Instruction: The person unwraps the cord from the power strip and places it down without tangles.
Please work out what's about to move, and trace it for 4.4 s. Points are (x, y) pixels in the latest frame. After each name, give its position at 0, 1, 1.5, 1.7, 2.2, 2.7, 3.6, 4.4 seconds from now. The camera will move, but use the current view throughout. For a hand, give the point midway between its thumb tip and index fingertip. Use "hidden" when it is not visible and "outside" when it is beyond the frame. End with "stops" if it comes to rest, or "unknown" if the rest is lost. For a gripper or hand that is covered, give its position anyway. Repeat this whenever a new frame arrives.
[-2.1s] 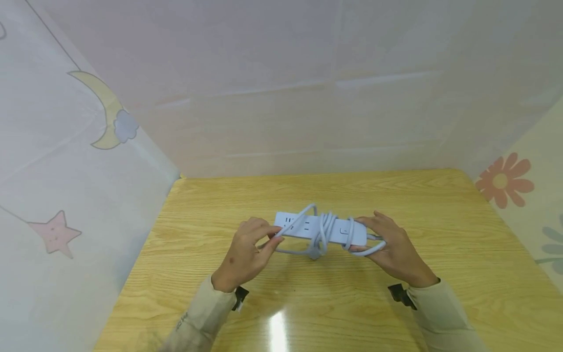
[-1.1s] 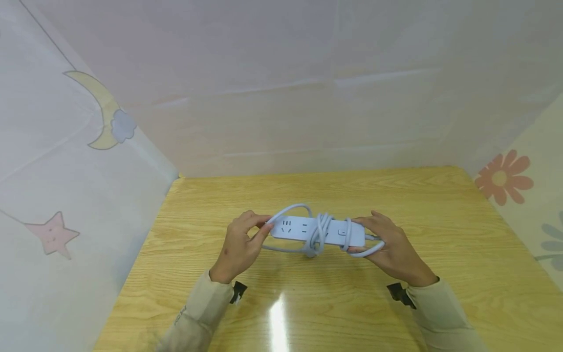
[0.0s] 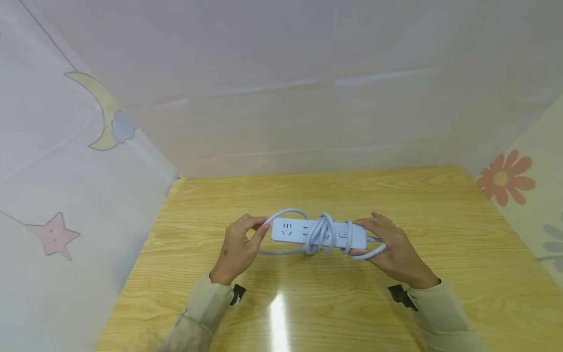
left hand: (276, 226) (276, 233) (282, 238) (285, 241) (291, 252) (290, 257) (279, 250) (263, 226)

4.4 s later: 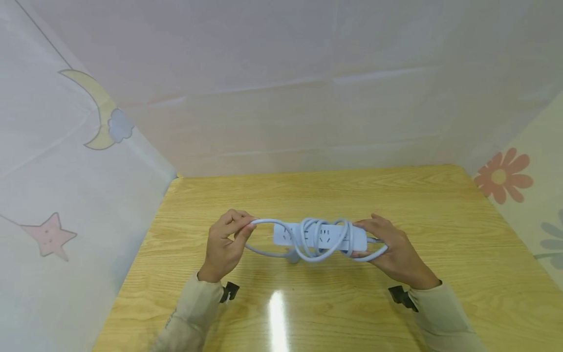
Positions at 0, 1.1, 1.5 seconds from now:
white power strip with cord: (320, 237) (320, 247) (320, 251)
left hand: (262, 226) (248, 210) (250, 210)

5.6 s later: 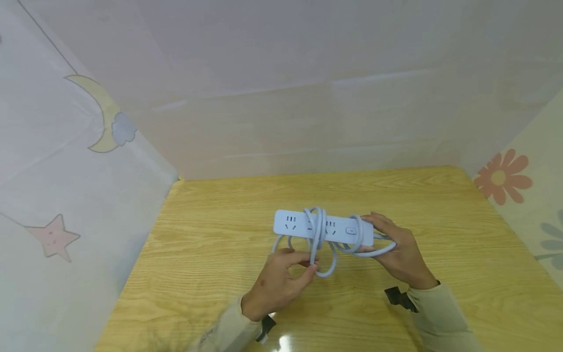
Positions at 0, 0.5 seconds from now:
left hand: (325, 268) (308, 254)

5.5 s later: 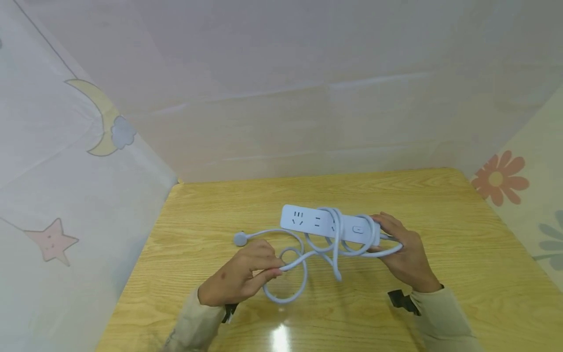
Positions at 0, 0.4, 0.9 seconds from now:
left hand: (291, 276) (295, 286) (294, 291)

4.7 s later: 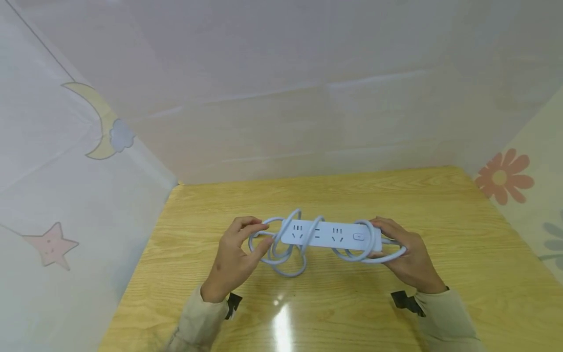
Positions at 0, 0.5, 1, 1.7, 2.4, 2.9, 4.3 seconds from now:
left hand: (276, 236) (285, 243) (286, 245) (283, 244) (278, 242) (276, 243) (280, 254)

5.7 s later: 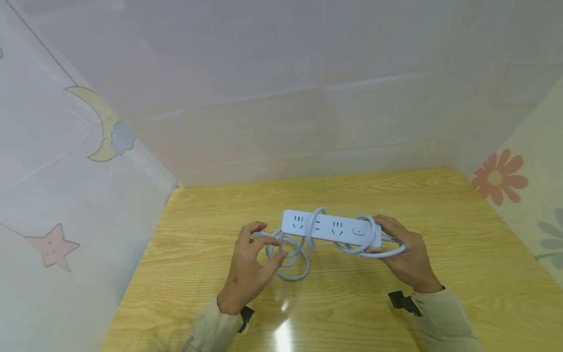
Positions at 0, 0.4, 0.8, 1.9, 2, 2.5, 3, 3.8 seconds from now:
left hand: (288, 252) (304, 256) (313, 254) (305, 246) (302, 245) (294, 240) (284, 231) (275, 229)

